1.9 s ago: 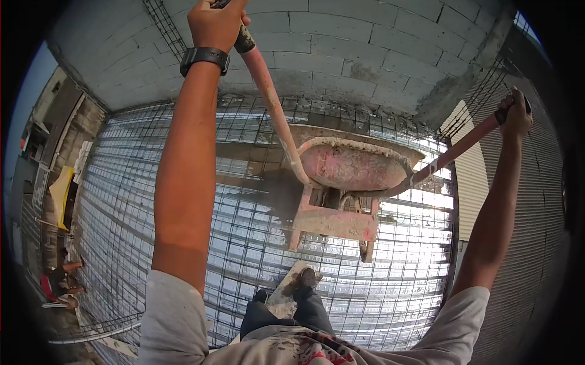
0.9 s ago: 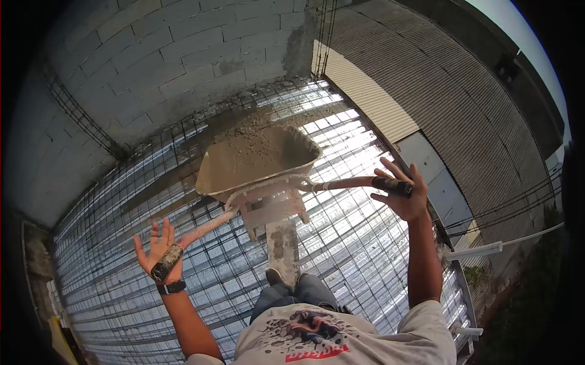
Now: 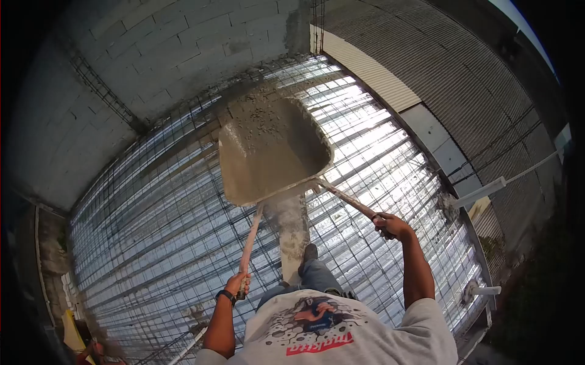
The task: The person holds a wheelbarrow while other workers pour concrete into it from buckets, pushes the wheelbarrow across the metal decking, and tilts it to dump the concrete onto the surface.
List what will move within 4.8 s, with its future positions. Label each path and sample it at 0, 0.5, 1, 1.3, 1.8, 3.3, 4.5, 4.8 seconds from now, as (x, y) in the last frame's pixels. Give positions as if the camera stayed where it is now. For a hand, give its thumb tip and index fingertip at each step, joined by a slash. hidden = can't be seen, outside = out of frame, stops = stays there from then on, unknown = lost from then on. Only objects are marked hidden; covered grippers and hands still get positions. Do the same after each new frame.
wheelbarrow: (274, 153) (277, 218) (289, 309) (277, 361) outside hidden hidden hidden
left hand: (245, 270)/(249, 276) (234, 327)/(234, 334) outside outside outside unknown
right hand: (375, 220)/(375, 221) (367, 315)/(367, 320) outside outside outside unknown

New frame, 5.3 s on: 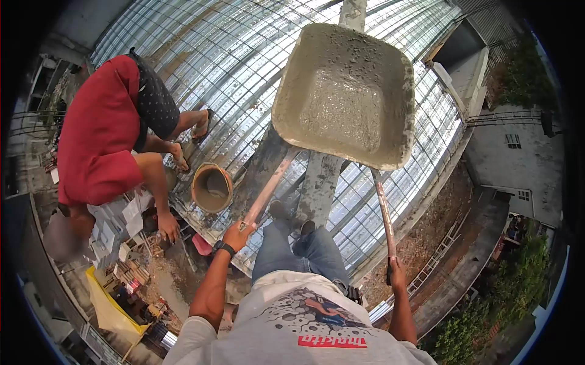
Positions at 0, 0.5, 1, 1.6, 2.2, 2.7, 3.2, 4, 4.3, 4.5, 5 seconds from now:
wheelbarrow: (344, 99) (349, 161) (338, 166) (316, 161) (319, 160) (316, 163) (313, 156) (314, 168) (311, 177) (311, 177) (305, 174)
left hand: (254, 225)/(246, 229) (237, 267)/(227, 265) (218, 254)/(208, 247) (208, 239)/(201, 232) (203, 238)/(196, 227) (209, 239)/(194, 225) (259, 288)/(246, 281) (247, 294)/(242, 288) (232, 307)/(227, 304) (232, 308)/(227, 304) (244, 304)/(241, 299)
right hand: (394, 257)/(390, 261) (356, 296)/(353, 300) (322, 295)/(319, 298) (298, 282)/(297, 285) (288, 281)/(292, 283) (287, 280)/(292, 282) (295, 279)/(301, 278) (287, 290)/(294, 291) (270, 295)/(278, 293) (277, 294)/(285, 292) (293, 286)/(296, 285)

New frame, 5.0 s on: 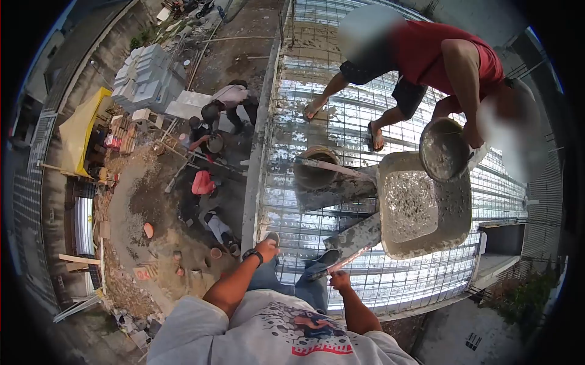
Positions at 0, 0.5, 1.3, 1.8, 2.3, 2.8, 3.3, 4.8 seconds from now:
stack of cement-stained buckets: (317, 169) (317, 169) (317, 169) (313, 163) (310, 173) (298, 213) (221, 237) hidden
left hand: (280, 250)/(274, 243) (240, 254)/(234, 248) (240, 242)/(235, 239) (297, 172)/(293, 157) (295, 185)/(292, 178) (273, 217)/(268, 209) (207, 248)/(199, 245) (239, 253)/(235, 251)
right hand: (331, 274)/(330, 276) (313, 252)/(315, 255) (327, 261)/(329, 266) (326, 225)/(332, 226) (326, 173)/(328, 164) (304, 200)/(305, 196) (263, 204)/(267, 193) (292, 242)/(297, 244)

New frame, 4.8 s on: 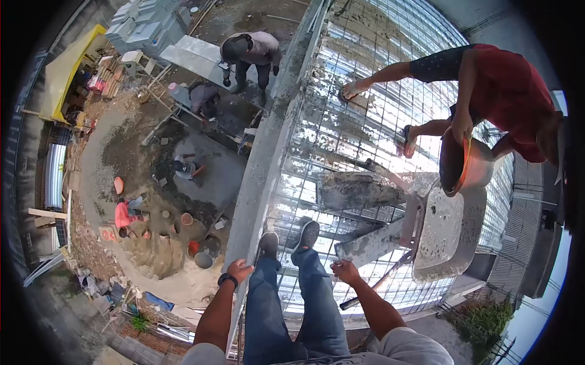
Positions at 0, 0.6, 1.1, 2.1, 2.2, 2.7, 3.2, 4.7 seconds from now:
wheelbarrow: (445, 228) (445, 228) (445, 228) (445, 228) (445, 228) (446, 230) (445, 226) (425, 218)
orange-rimmed bucket: (466, 162) (313, 154) (306, 173) (300, 189) stops
left hand: (251, 267)/(243, 260) (305, 169)/(291, 175) (301, 192)/(295, 188) (277, 220)/(267, 214) (275, 218)/(264, 210) (300, 211)/(287, 200) (284, 222)/(269, 216) (286, 209)/(272, 204)
right hand: (332, 265)/(335, 266) (354, 250)/(353, 252) (339, 250)/(337, 253) (359, 286)/(366, 284) (359, 289)/(371, 284) (361, 291)/(370, 293) (362, 290)/(367, 292) (358, 254)/(367, 247)

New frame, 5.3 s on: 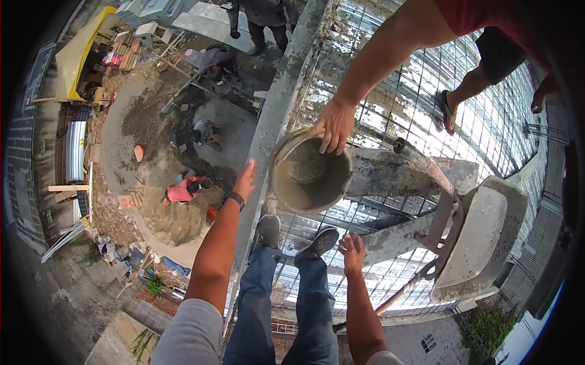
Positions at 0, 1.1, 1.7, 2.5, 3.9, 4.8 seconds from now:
orange-rimmed bucket: hidden (232, 211) (200, 229) (215, 231) hidden hidden
gray bucket: (311, 172) (241, 225) (199, 241) (220, 248) (246, 240) (305, 222)
left hand: (251, 161)/(255, 163) (224, 240)/(207, 233) (189, 259)/(180, 257) (206, 265)/(197, 262) (224, 259)/(207, 248) (287, 212)/(273, 206)
right hand: (349, 236)/(349, 232) (321, 253)/(324, 257) (284, 251)/(289, 252) (289, 252)/(294, 255) (348, 281)/(359, 277) (379, 278)/(399, 257)

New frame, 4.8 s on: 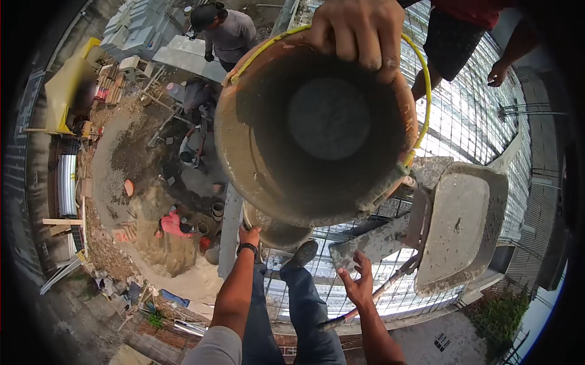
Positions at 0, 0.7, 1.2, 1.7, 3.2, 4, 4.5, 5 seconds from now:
wheelbarrow: (459, 226) (459, 226) (459, 226) (459, 226) (459, 226) (478, 237) (482, 241) (495, 238)
gray bucket: (277, 232) (256, 198) (241, 172) (237, 210) hidden hidden hidden hidden
orange bucket with yellow handle: (315, 128) (258, 183) (278, 181) (293, 205) hidden hidden hidden hidden
left hand: (259, 225)/(248, 221) (201, 188)/(226, 186) (239, 179)/(232, 171) (242, 220)/(233, 206) (189, 292)/(192, 289) (353, 216)/(358, 197) (364, 179)/(347, 153) (374, 188)/(358, 155)
right hand: (340, 270)/(359, 250) (281, 203)/(295, 194) (302, 199)/(306, 193) (314, 213)/(314, 212) (274, 243)/(276, 244) (343, 311)/(331, 313) (349, 313)/(335, 319) (359, 324)/(347, 332)

